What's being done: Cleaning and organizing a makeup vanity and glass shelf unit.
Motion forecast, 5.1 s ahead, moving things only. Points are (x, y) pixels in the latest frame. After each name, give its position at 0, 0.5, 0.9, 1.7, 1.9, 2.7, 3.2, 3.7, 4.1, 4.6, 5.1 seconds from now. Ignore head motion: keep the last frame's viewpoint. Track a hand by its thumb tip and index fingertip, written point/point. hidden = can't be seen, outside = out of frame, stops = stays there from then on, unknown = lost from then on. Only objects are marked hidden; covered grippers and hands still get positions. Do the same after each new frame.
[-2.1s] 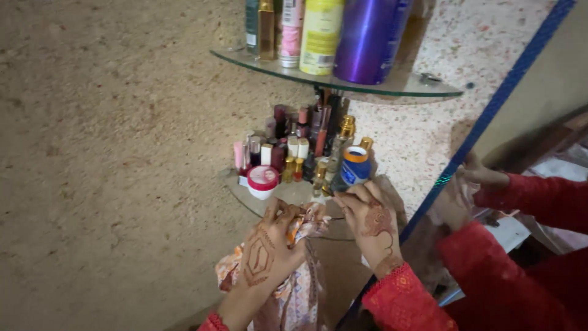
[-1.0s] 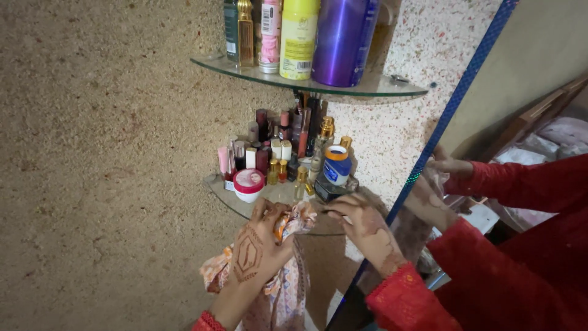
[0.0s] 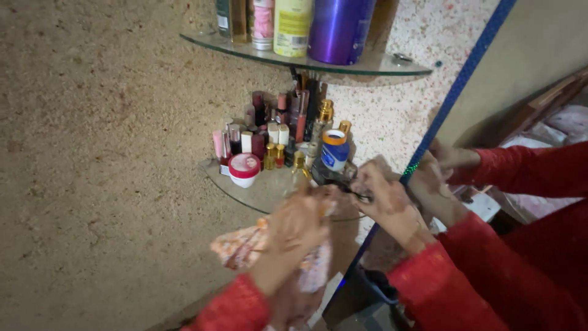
patterned cloth: (299, 267) (315, 273) (286, 275) (288, 266) (301, 263) (299, 263) (252, 251) (290, 258) (279, 251) (278, 240) (269, 244)
white cream jar with red lid: (243, 170) (243, 170) (243, 170) (243, 170) (243, 170) (243, 170) (272, 159) (285, 167) (305, 168) (314, 167) (315, 168)
bunch of black hairpins: (354, 193) (361, 191) (338, 195) hidden hidden (350, 187) stops
small clear perfume vial with gold cap: (298, 168) (298, 168) (298, 168) (318, 164) (314, 156) (310, 145) (308, 138) stops
left hand: (325, 220)/(326, 193) (344, 214)/(341, 196) (307, 223)/(303, 199) (306, 207)/(302, 198) (311, 187)/(312, 184) (296, 210)/(299, 217) (267, 192)/(269, 188) (300, 211)/(308, 191) (278, 202)/(268, 180) (272, 175)/(267, 164) (274, 180)/(279, 184)
right hand: (351, 198)/(358, 181) (360, 196)/(369, 187) (354, 204)/(353, 200) (320, 167)/(315, 147) (321, 162)/(319, 142) (296, 158)/(311, 145) (285, 176)/(296, 157) (307, 186)/(312, 165) (300, 188)/(322, 168) (309, 186)/(332, 162) (305, 182)/(329, 155)

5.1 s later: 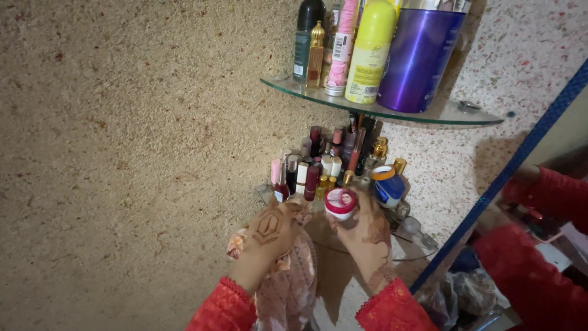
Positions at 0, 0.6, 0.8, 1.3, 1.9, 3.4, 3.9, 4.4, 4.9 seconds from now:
patterned cloth: (287, 280) (280, 287) (283, 285) (274, 273) (275, 261) (247, 273) (251, 274) (274, 270) (262, 268)
dark red nail polish with white label: (281, 187) (281, 187) (272, 186) (289, 189) (290, 186) (305, 200) (310, 195) stops
left hand: (295, 212)/(299, 215) (289, 220)/(292, 223) (286, 212)/(290, 215) (280, 204)/(285, 209) (275, 190)/(278, 195) (247, 203)/(246, 193) (246, 215)/(249, 200) (280, 211)/(271, 200) (265, 207)/(273, 200)
right hand: (328, 217)/(354, 188) (284, 186)/(294, 163) (278, 172)/(287, 156) (301, 170)/(305, 159) (302, 172)/(305, 159) (301, 216)/(299, 199) (307, 243)/(305, 233) (313, 247)/(310, 230) (315, 237)/(313, 228)

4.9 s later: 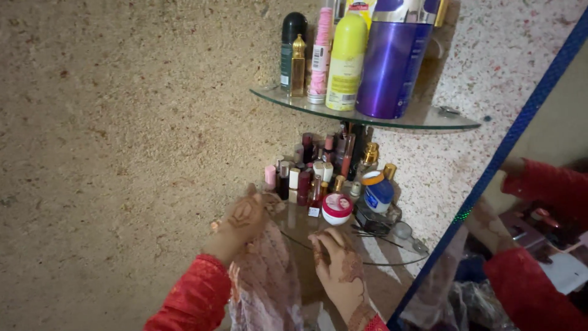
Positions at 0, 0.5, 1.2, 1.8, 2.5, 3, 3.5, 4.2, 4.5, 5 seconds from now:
patterned cloth: (262, 276) (252, 284) (288, 295) (292, 307) (211, 314) (205, 290) (160, 294) (149, 275) (160, 267) (180, 256)
left hand: (265, 212)/(274, 204) (250, 218)/(255, 208) (325, 273)/(317, 237) (275, 273)/(282, 265) (171, 285)/(173, 260) (163, 270)/(172, 266) (115, 178)/(142, 174) (150, 141)/(116, 129) (173, 190)/(136, 133) (174, 198)/(181, 184)
right hand: (317, 246)/(315, 237) (317, 251)/(313, 234) (349, 238)/(350, 233) (325, 280)/(320, 255) (242, 241)/(242, 238) (238, 187)/(225, 186) (205, 197)/(230, 187) (152, 173)/(139, 151) (166, 141)/(158, 132) (203, 150)/(199, 119)

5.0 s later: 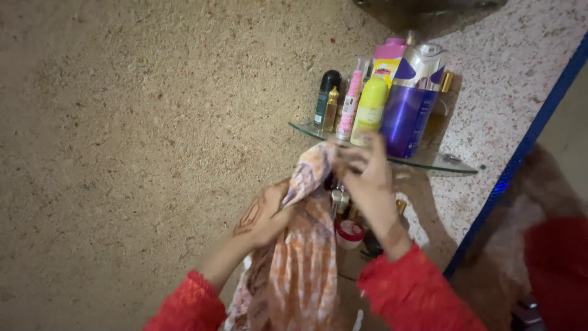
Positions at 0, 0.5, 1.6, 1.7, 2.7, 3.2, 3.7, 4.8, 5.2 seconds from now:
patterned cloth: (299, 248) (290, 240) (405, 217) (405, 225) (417, 224) (416, 218) (405, 210) (383, 216) (371, 215)
large blue bottle with silver top: (411, 104) (411, 104) (411, 104) (411, 104) (411, 104) (411, 104) (455, 72) (407, 79) (410, 83)
left hand: (297, 202)/(295, 195) (292, 190)/(276, 165) (415, 155)/(418, 141) (424, 175)/(427, 145) (403, 170)/(388, 152) (445, 97)/(408, 48) (456, 83)/(423, 36) (404, 79)/(375, 42) (405, 85)/(375, 52)
right hand: (340, 163)/(339, 142) (304, 199)/(341, 133) (435, 163)/(443, 144) (433, 158)/(445, 141) (428, 150)/(420, 146) (430, 155)/(432, 142) (518, 95)/(534, 66) (549, 109)/(537, 98) (536, 112)/(519, 98)

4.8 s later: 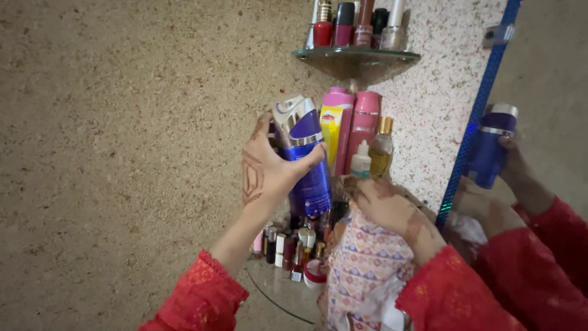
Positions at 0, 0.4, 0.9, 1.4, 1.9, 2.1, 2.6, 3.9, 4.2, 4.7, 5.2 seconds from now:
patterned cloth: (367, 262) (351, 265) (361, 260) (379, 264) (373, 263) (371, 259) (357, 267) (248, 269) (245, 258) (238, 247) (236, 242)
large blue bottle with silver top: (303, 156) (311, 157) (310, 173) (342, 149) (358, 155) (337, 145) stops
yellow deodorant bottle: (312, 159) (312, 159) (312, 159) (312, 159) (312, 159) (312, 159) (312, 159) (312, 159) (304, 153) (291, 177) (329, 174)
left hand: (323, 145)/(293, 113) (328, 148)/(299, 120) (323, 167)/(290, 136) (354, 145)/(315, 111) (375, 161)/(334, 126) (369, 158)/(326, 118) (338, 165)/(325, 144) (244, 247)/(252, 234) (234, 239)/(242, 237) (227, 225)/(235, 210) (231, 210)/(232, 195)
right hand: (499, 137)/(488, 127) (485, 143)/(468, 130) (346, 199)/(335, 187) (379, 198)/(378, 193) (377, 205)/(376, 201) (378, 203)/(376, 198) (371, 197)/(373, 192) (276, 166)/(298, 149) (288, 161)/(307, 129) (274, 179)/(301, 148) (325, 173)/(347, 141)

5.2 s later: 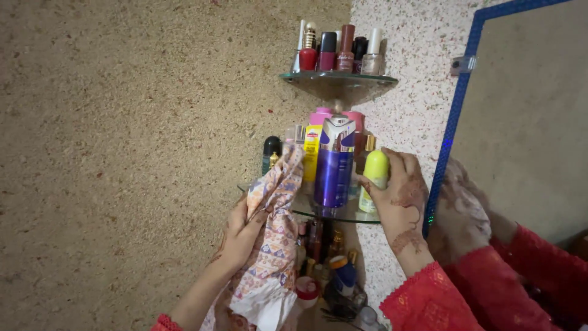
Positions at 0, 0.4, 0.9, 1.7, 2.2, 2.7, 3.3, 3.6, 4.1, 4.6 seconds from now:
patterned cloth: (266, 244) (247, 255) (254, 254) (295, 249) (319, 264) (318, 249) (310, 264) (294, 261) (289, 259) (306, 254)
yellow deodorant bottle: (374, 181) (415, 178) stops
slim pink spray tube: (288, 147) (288, 147) (305, 166) (388, 157) (358, 179) (369, 169) (369, 170) (373, 174) stops
left hand: (264, 212)/(263, 198) (248, 213)/(235, 188) (253, 226)/(238, 198) (312, 197)/(307, 176) (340, 206)/(339, 200) (340, 191)/(332, 183) (330, 201)/(324, 199) (315, 198)/(319, 197) (314, 197)/(316, 201) (333, 187)/(336, 188)
right hand: (361, 181)/(384, 151) (362, 172)/(376, 156) (298, 169)/(319, 145) (363, 160)/(400, 137) (346, 192)/(363, 166) (350, 181)/(363, 162) (349, 180)/(362, 164) (352, 183)/(366, 168) (354, 185)/(367, 174) (357, 182)/(368, 170)

